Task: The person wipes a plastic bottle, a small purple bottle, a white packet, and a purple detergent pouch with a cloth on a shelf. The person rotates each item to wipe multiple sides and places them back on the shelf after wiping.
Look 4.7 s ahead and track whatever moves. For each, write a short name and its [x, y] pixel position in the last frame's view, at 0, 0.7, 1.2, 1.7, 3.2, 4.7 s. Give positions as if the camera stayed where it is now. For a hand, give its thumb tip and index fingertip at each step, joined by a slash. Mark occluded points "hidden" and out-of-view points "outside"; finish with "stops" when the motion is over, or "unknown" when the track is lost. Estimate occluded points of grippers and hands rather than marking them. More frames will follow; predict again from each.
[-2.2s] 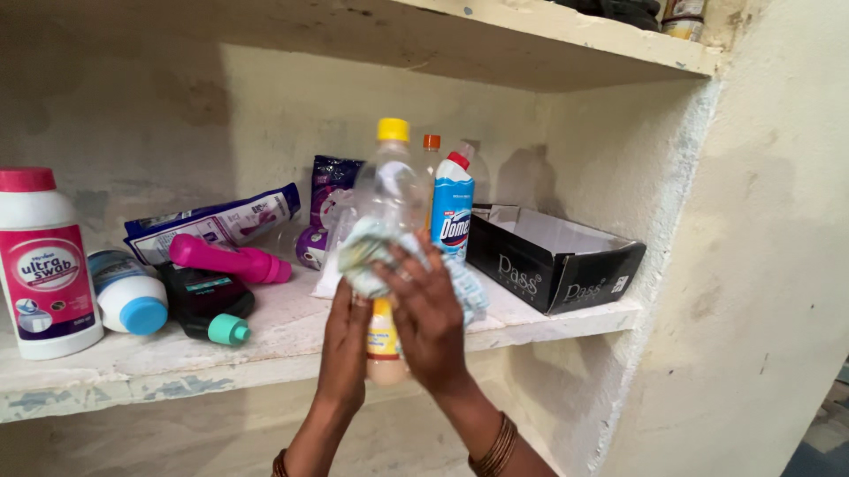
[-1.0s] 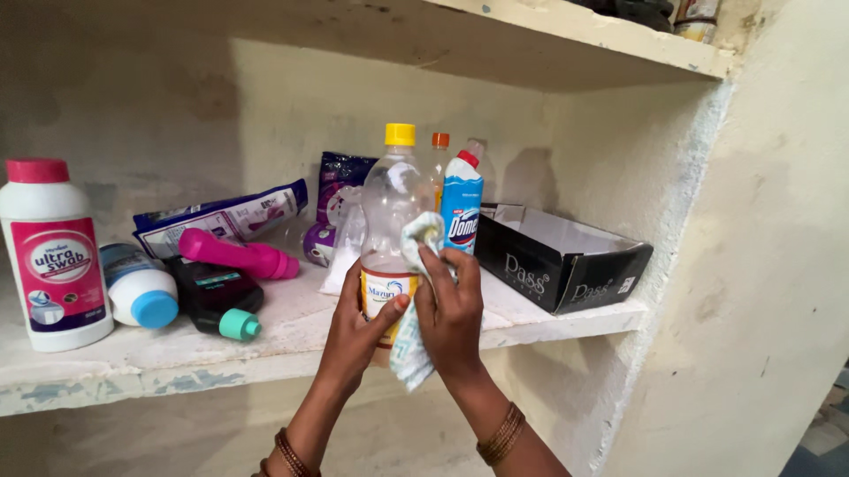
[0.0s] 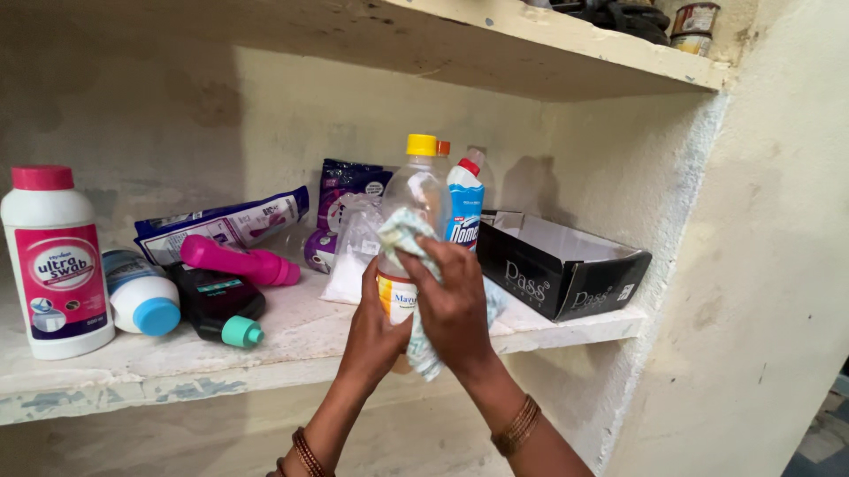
clear plastic bottle with yellow cap: [411, 254] [433, 267] [438, 261] [437, 267] [406, 255] [432, 261]
white and green patterned cloth: [417, 272] [479, 190] [453, 209] [457, 202] [422, 212] [444, 351]
left hand: [418, 314]/[382, 251] [440, 336]/[404, 262] [461, 325]/[399, 261] [462, 325]/[404, 265] [427, 316]/[391, 248] [414, 312]/[410, 281]
right hand: [427, 278]/[407, 251] [454, 178]/[452, 155] [440, 174]/[452, 151] [443, 207]/[440, 184] [418, 233]/[411, 201] [440, 368]/[449, 354]

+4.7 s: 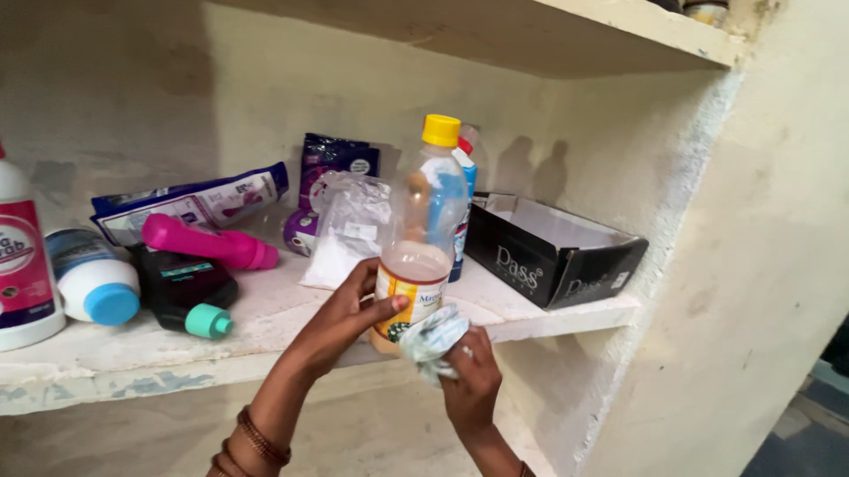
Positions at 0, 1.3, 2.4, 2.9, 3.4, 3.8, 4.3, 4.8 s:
clear plastic bottle with yellow cap: [422, 244] [400, 265] [353, 248] [363, 247] [355, 232] [371, 244] [347, 235] [368, 217]
white and green patterned cloth: [434, 341] [406, 212] [441, 377] [403, 348] [423, 342] [419, 348] [458, 328] [420, 380]
left hand: [402, 301]/[398, 265] [356, 291]/[383, 265] [306, 252]/[361, 241] [320, 253]/[385, 243] [334, 245]/[373, 232] [339, 255]/[397, 252] [334, 256]/[345, 230] [431, 286]/[351, 236]
right hand: [430, 358]/[439, 343] [389, 265]/[383, 219] [431, 369]/[450, 350] [400, 368]/[400, 347] [424, 348]/[440, 322] [411, 354]/[420, 336] [455, 334]/[463, 301] [439, 318]/[409, 301]

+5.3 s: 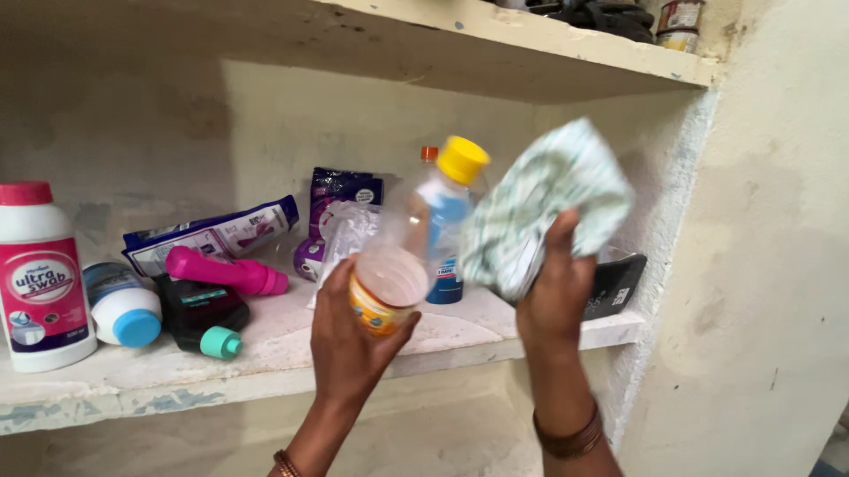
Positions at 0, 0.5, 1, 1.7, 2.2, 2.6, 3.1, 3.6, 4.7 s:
clear plastic bottle with yellow cap: [409, 252] [444, 300] [435, 268] [398, 236] [343, 221] [384, 244] [346, 211] [346, 218] [453, 249]
white and green patterned cloth: [544, 205] [541, 220] [513, 178] [415, 217] [409, 280] [437, 267] [400, 299] [389, 367] [469, 353]
clear packet of white powder: [348, 245] [348, 245] [348, 245] [348, 245] [348, 245] [348, 245] hidden hidden [361, 266]
left hand: [415, 316]/[352, 258] [431, 378]/[405, 283] [431, 327]/[382, 261] [415, 305]/[370, 238] [361, 263]/[330, 233] [377, 285]/[370, 255] [373, 268]/[332, 229] [388, 287]/[335, 238] [347, 286]/[314, 245]
right hand: [563, 223]/[558, 190] [527, 229]/[531, 192] [496, 167]/[506, 152] [412, 265]/[408, 234] [394, 319]/[410, 279] [428, 293]/[427, 268] [393, 334]/[398, 292] [408, 315]/[395, 296] [437, 312]/[465, 274]

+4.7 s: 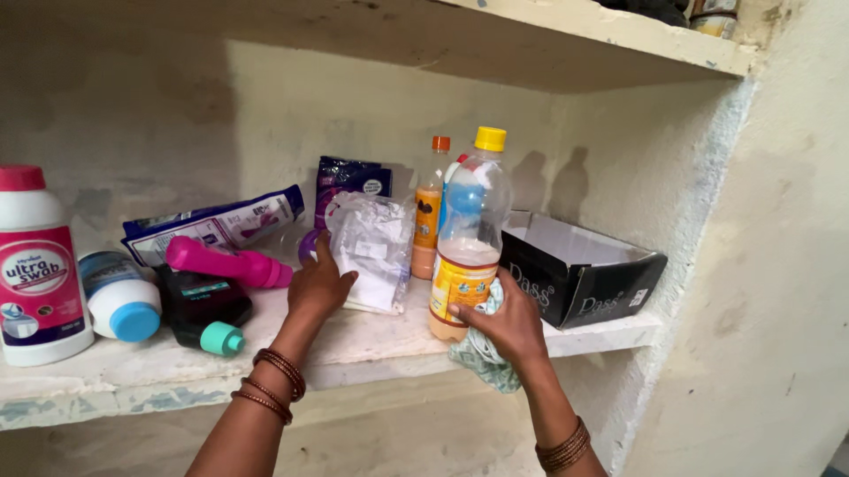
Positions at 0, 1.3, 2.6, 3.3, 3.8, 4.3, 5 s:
clear plastic bottle with yellow cap: [470, 241] [481, 232] [467, 227] [468, 204] [456, 195] [416, 204] [359, 219]
white and green patterned cloth: [483, 351] [482, 344] [475, 341] [473, 330] [469, 331] [437, 332] [400, 340]
clear packet of white powder: [370, 254] [267, 256] [219, 300] [201, 262] stops
clear bottle with purple label and cap: [310, 246] [339, 249] [268, 251] [296, 266] [314, 274] stops
purple Surf Excel detergent pouch: [349, 193] [349, 193] [349, 193] [365, 199] [346, 197] [271, 170] [268, 210]
left hand: [355, 275]/[321, 231] [405, 273]/[414, 258] [260, 312]/[280, 277] [364, 176]/[377, 151] [341, 175]/[340, 172] [236, 120]/[233, 126] [263, 186]/[269, 170]
right hand: [450, 307]/[481, 268] [453, 303]/[487, 265] [445, 300]/[475, 262] [443, 297]/[472, 256] [439, 300]/[466, 257] [406, 302]/[437, 256] [358, 307]/[395, 260]

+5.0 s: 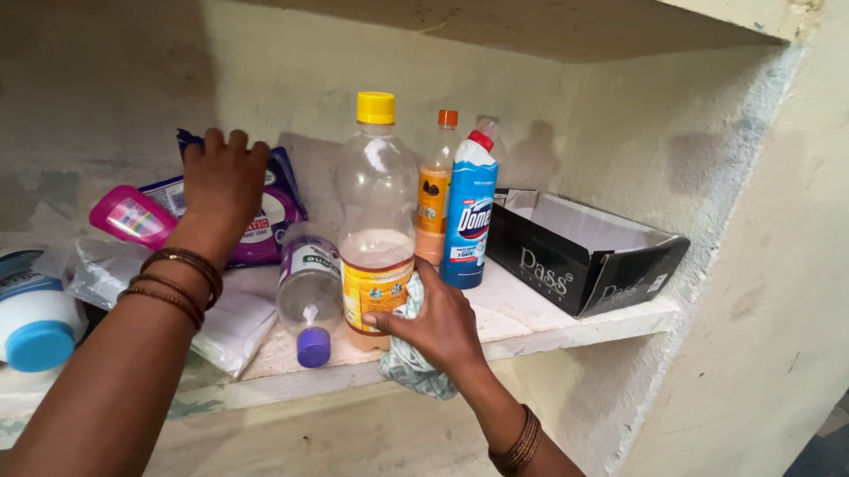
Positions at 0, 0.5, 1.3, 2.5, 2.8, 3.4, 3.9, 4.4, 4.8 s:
clear plastic bottle with yellow cap: [377, 228] [391, 213] [381, 187] stops
white and green patterned cloth: [415, 355] [424, 320] [403, 273] [456, 304] [475, 327] [508, 336] [508, 353] [507, 385] [505, 444]
clear bottle with purple label and cap: [310, 276] [310, 276] [310, 276] [340, 213] [349, 231] [388, 271] [394, 291] [384, 305] [379, 368]
left hand: [249, 174]/[256, 154] [354, 282]/[339, 241] [351, 247]/[355, 228] [188, 278]/[211, 260] [151, 298]/[197, 287] [238, 354]/[236, 302] [239, 334]/[266, 331] [220, 336]/[237, 306] [260, 374]/[272, 306]
right hand: [366, 319]/[407, 260] [379, 284]/[411, 239] [374, 239]/[389, 219] [444, 293]/[449, 264] [473, 307]/[482, 260] [513, 311]/[530, 258] [514, 327]/[527, 271] [511, 352]/[510, 312] [481, 417]/[476, 398]

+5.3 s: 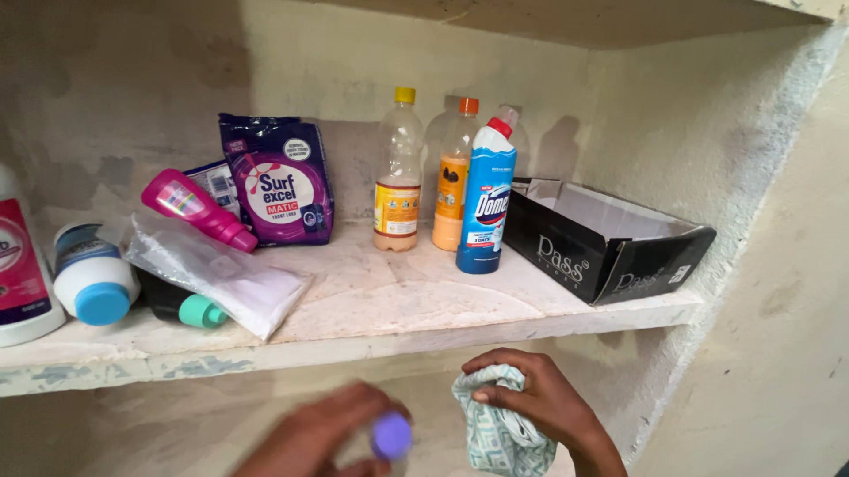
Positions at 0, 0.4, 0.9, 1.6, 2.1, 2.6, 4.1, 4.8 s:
white and green patterned cloth: [501, 421] [503, 415] [484, 401] [443, 422] [440, 417] [431, 387] [513, 357] [388, 293]
clear packet of white powder: [223, 274] [223, 274] [223, 274] [223, 274] [223, 274] [223, 274] [348, 256] [376, 242]
clear bottle with purple label and cap: [390, 440] [345, 420] [282, 432] [310, 414] [308, 431] stops
left hand: [370, 471]/[386, 424] outside outside outside [370, 472]/[376, 432] [412, 370]/[400, 344] [322, 268]/[311, 244] [341, 265]/[353, 240]
right hand: [476, 397]/[469, 374] [483, 389]/[473, 367] [475, 391]/[463, 366] [425, 412]/[416, 387] [430, 411]/[421, 377] [435, 393]/[442, 331] [527, 354]/[533, 323] [346, 327]/[361, 274]

